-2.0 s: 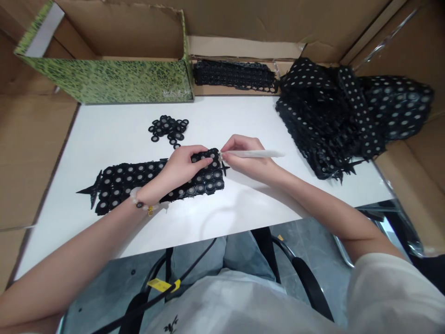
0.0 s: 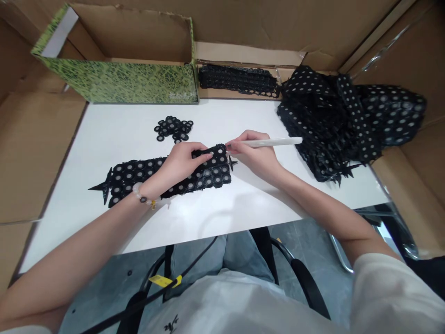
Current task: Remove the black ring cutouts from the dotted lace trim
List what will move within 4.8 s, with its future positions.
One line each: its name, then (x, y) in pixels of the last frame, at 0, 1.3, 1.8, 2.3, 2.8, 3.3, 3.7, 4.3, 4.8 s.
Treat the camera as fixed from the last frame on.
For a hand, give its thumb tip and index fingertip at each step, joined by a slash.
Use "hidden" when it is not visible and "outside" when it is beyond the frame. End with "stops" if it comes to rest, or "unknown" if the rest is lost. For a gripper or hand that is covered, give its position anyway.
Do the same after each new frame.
black dotted sheet of rings: (170, 176) (173, 177) (173, 177) (179, 175) (182, 177) (186, 176) (189, 175) (191, 176) (193, 177)
white pen-shaped tool: (266, 143) (255, 154) (252, 156) (265, 142) (253, 152) (251, 153) (262, 142) (252, 152) (250, 149)
left hand: (213, 154)/(209, 159) (217, 158)/(214, 159) (218, 160)/(216, 162) (214, 157)/(209, 160) (218, 160)/(217, 162) (220, 162)/(220, 162) (215, 158)/(211, 162) (217, 160)/(217, 162) (218, 161)/(218, 161)
right hand: (229, 145)/(232, 150) (223, 154)/(228, 158) (221, 155)/(226, 161) (229, 148)/(234, 152) (223, 156)/(229, 160) (221, 155)/(227, 160) (226, 150)/(234, 154) (221, 156)/(227, 160) (222, 154)/(230, 159)

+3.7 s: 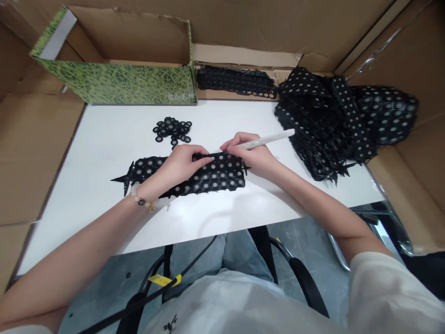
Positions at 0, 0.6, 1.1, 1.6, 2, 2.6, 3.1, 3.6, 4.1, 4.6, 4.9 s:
black dotted sheet of rings: (187, 175) (189, 177) (191, 177) (197, 176) (198, 177) (199, 176) (203, 177) (203, 177) (204, 177) (216, 180) (216, 179)
white pen-shaped tool: (259, 142) (249, 152) (248, 150) (251, 149) (248, 154) (248, 151) stops
left hand: (213, 159)/(210, 162) (215, 160)/(216, 162) (216, 161)/(216, 161) (216, 161)/(215, 163) (216, 162)/(217, 161) (216, 161)/(215, 162) (216, 164)/(210, 166) (215, 164)/(211, 164) (215, 164)/(211, 164) (220, 166)/(217, 168) (219, 165)/(217, 166)
right hand: (224, 151)/(232, 154) (219, 157)/(225, 161) (220, 154)/(228, 159) (219, 156)/(226, 160) (219, 157)/(225, 161) (219, 155)/(226, 159) (216, 159)/(224, 162) (217, 158)/(225, 162) (217, 157)/(225, 160) stops

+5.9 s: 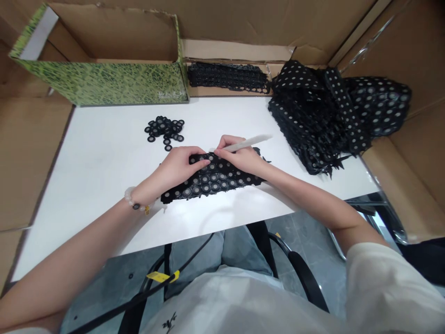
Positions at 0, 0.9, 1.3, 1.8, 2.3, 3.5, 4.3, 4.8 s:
black dotted sheet of rings: (211, 173) (214, 173) (215, 175) (226, 177) stops
white pen-shaped tool: (242, 144) (237, 150) (237, 152) (252, 137) (241, 147) (232, 147) (226, 151) (223, 146)
left hand: (210, 160)/(207, 161) (207, 161)/(205, 163) (209, 162)/(207, 163) (211, 164)/(207, 168) (210, 163)/(208, 165) (203, 165)/(197, 167) (200, 163)/(199, 165) (192, 165)/(186, 168)
right hand: (212, 151)/(222, 156) (206, 155)/(215, 160) (204, 154)/(214, 159) (217, 152)/(226, 156) (210, 155)/(219, 160) (202, 154)/(211, 158) (200, 155)/(208, 161) (193, 154)/(203, 158)

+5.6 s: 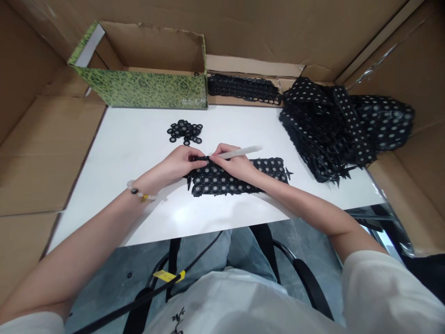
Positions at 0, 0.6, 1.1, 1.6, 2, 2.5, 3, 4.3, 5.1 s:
white pen-shaped tool: (236, 152) (239, 147) (227, 153) (226, 153) (224, 154) (223, 154) (223, 154) (228, 157) (238, 157)
left hand: (210, 165)/(207, 167) (206, 163)/(202, 165) (200, 165)/(195, 169) (201, 164)/(196, 167) (201, 164)/(196, 166) (200, 164)/(195, 167) (201, 164)/(197, 166) (200, 172)/(183, 169) (205, 172)/(190, 169)
right hand: (209, 157)/(216, 162) (209, 152)/(219, 157) (200, 157)/(208, 162) (200, 157)/(208, 161) (198, 156)/(206, 161) (197, 155)/(206, 160) (197, 156)/(207, 160) (205, 166)/(211, 166) (213, 163)/(218, 165)

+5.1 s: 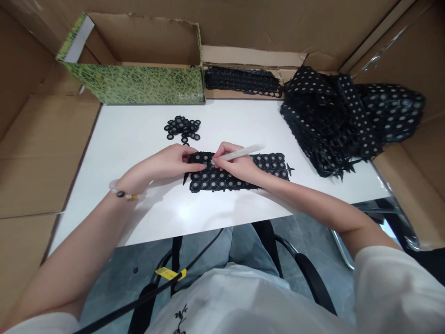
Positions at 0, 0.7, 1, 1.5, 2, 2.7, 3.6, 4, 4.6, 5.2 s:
white pen-shaped tool: (238, 153) (231, 155) (243, 151) (241, 153) (240, 155) (251, 157) (247, 156) (243, 159) (253, 153) (255, 152)
left hand: (204, 169)/(188, 167) (208, 168)/(192, 169) (204, 168)/(192, 169) (209, 170)/(194, 170) (213, 166)/(201, 169) (209, 169)/(203, 164) (215, 168)/(202, 170) unknown
right hand: (212, 160)/(217, 162) (209, 161)/(214, 164) (216, 158)/(221, 160) (218, 161)/(223, 163) (218, 162)/(223, 164) (225, 162)/(231, 164) (221, 164)/(226, 166) (218, 164)/(223, 167) (229, 162)/(234, 163) (230, 162)/(234, 163)

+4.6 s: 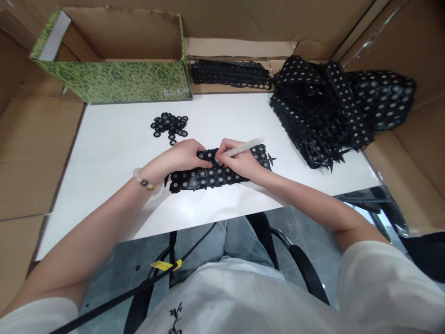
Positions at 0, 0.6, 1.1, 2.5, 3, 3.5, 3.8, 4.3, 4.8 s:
white pen-shaped tool: (240, 148) (242, 147) (249, 151) (253, 146) (250, 148) (264, 148) (264, 147) (261, 149) (276, 150)
left hand: (214, 166)/(197, 163) (213, 167)/(199, 166) (219, 164)/(206, 165) (226, 163)/(210, 160) (225, 163)/(211, 163) (234, 161)/(218, 160) (232, 161)/(218, 161) (231, 161)/(223, 162) (240, 160)/(227, 160)
right hand: (216, 158)/(221, 159) (217, 158)/(222, 159) (226, 157)/(230, 159) (231, 156)/(235, 157) (229, 156)/(234, 158) (238, 155)/(243, 157) (239, 154)/(244, 156) (238, 155)/(242, 158) (248, 155)/(251, 157)

